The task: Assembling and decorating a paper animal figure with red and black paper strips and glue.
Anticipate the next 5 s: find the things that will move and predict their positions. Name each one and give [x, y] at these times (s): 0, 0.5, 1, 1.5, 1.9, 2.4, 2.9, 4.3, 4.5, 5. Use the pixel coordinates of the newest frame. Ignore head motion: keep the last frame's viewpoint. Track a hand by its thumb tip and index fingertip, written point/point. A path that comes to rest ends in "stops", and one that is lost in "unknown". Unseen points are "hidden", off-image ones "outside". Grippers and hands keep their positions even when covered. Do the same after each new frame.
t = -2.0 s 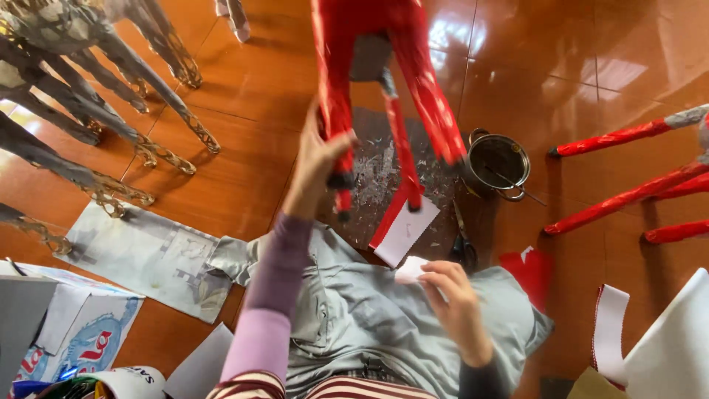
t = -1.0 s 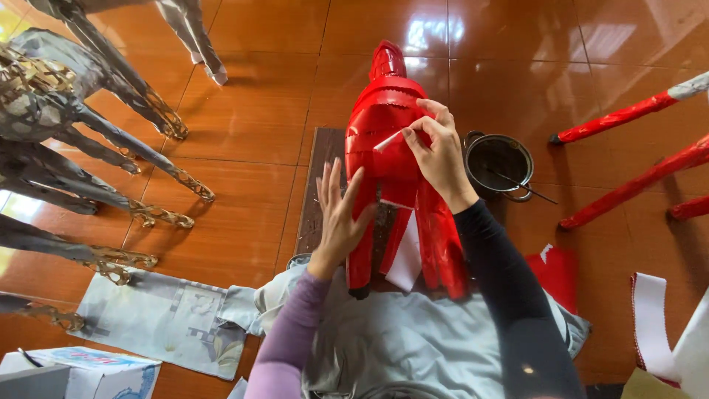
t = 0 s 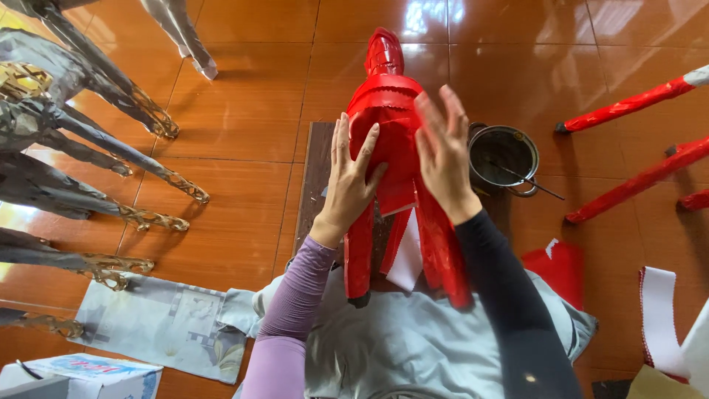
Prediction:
red paper animal figure: [388, 133] [394, 131] [400, 127] [413, 145] [416, 149] [416, 148] [415, 146] [379, 120] [384, 126] [377, 124]
small red paper patch with white back: [395, 164] [395, 162] [403, 156] [415, 171] [414, 172] [415, 171] [414, 163] [369, 136] [380, 141] [376, 143]
left hand: [385, 164]/[376, 126] [394, 176]/[383, 126] [394, 177]/[343, 129] [407, 188]/[366, 140] [408, 187]/[368, 142] [405, 186]/[367, 143] [403, 186]/[366, 145] [360, 170]/[353, 154] [362, 179]/[342, 149] [373, 172]/[367, 129]
right hand: [421, 126]/[434, 91] [405, 167]/[413, 125] [419, 238]/[415, 221] [419, 215]/[425, 213] [421, 211]/[424, 204] [411, 233]/[410, 229] [410, 207]/[410, 189] [374, 154]/[379, 145] [416, 176]/[414, 162] [393, 163]/[386, 121]

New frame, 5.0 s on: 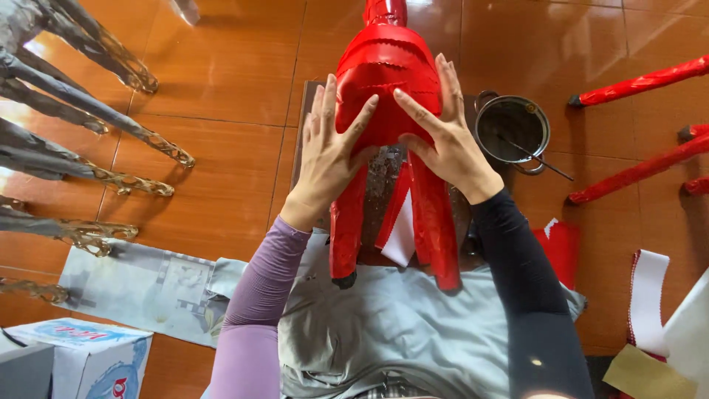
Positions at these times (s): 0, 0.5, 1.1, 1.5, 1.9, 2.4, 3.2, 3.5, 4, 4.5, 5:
red paper animal figure: [385, 94] [383, 95] [389, 93] [393, 95] [390, 98] [387, 91] [412, 73] [422, 111] [420, 127] [416, 119] [451, 108]
left hand: [378, 149]/[376, 100] [377, 151]/[365, 88] [378, 139]/[376, 91] [373, 130]/[358, 77] [376, 97]/[336, 64] [311, 108]/[303, 85] [352, 170]/[331, 157] [343, 176]/[317, 163] [354, 193]/[340, 181] [356, 199]/[337, 169] [342, 203]/[338, 182]
right hand: [401, 140]/[398, 92] [412, 137]/[406, 83] [413, 124]/[405, 87] [417, 113]/[436, 63] [402, 93]/[445, 38] [508, 112]/[507, 89] [413, 283]/[415, 217] [444, 204]/[456, 192] [436, 203]/[452, 183] [449, 216]/[460, 206] [362, 170]/[372, 154]

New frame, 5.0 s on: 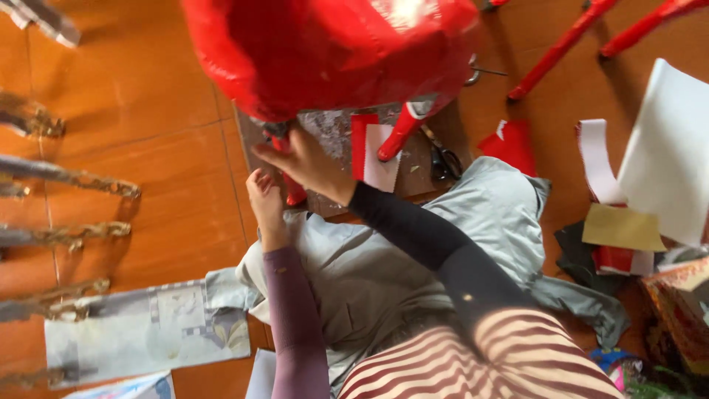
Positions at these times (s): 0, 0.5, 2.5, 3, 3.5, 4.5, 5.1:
red paper animal figure: [332, 50] [325, 38] hidden outside stops
short white-backed red paper strip: [381, 161] [381, 161] [348, 60] [361, 100] [368, 153] [369, 169] [369, 169]
long white-backed red paper strip: [596, 158] [596, 158] [596, 158] [596, 158] [596, 158] [558, 168] [569, 165]
left hand: [273, 186]/[259, 167] [261, 189]/[247, 178] [343, 97]/[345, 91] [351, 113]/[352, 105] [348, 154]/[325, 131] [367, 258]/[362, 264] [385, 284]/[392, 284]
right hand: [260, 149]/[266, 129] [263, 125]/[269, 114] unknown

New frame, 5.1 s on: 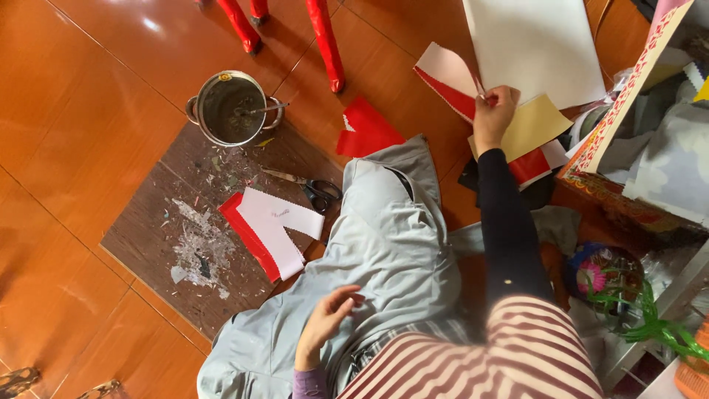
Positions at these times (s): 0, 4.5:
long white-backed red paper strip: [449, 81] [387, 314]
right hand: [481, 96]/[489, 96] [350, 173]/[354, 171]

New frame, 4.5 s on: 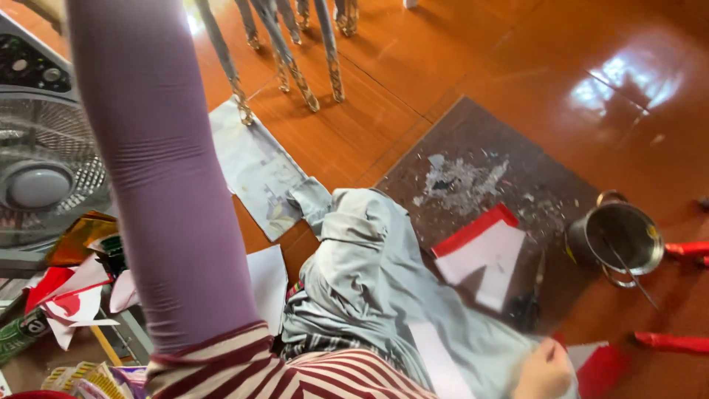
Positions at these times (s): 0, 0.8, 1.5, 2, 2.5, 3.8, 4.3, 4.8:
grey-papered bamboo animal frame: hidden hidden [571, 195] [554, 226] [537, 214] [509, 181] [608, 143] [435, 74]
right hand: [549, 343]/[546, 345] [479, 272]/[487, 253] [502, 265]/[527, 261] [490, 278]/[517, 271] [495, 282]/[510, 280] [525, 284]/[532, 271] [486, 257]/[500, 243] [423, 218]/[433, 198]

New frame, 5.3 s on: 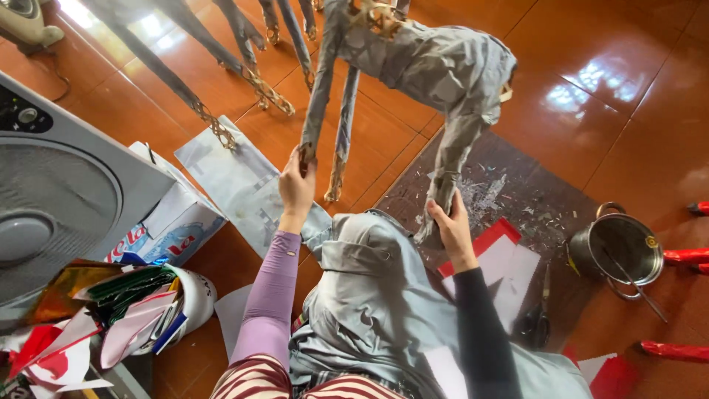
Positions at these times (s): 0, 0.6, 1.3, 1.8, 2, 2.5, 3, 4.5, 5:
grey-papered bamboo animal frame: [427, 61] [353, 41] [452, 96] [400, 35] [361, 25] [359, 45] [349, 49] [378, 55] [471, 148]
left hand: [313, 160]/[299, 146] [273, 162]/[260, 149] [350, 138]/[339, 129] [308, 73]/[297, 73] [275, 72]/[264, 74] [271, 120]/[261, 118] [264, 146]/[255, 139] [278, 129]/[266, 120] [429, 180]/[429, 158]
right hand: [430, 203]/[436, 187] [391, 181]/[394, 162] [447, 206]/[450, 195] [405, 121]/[406, 121] [377, 106]/[380, 106] [383, 142]/[385, 135] [380, 159]/[385, 146] [395, 171]/[398, 160] [496, 241]/[478, 232]

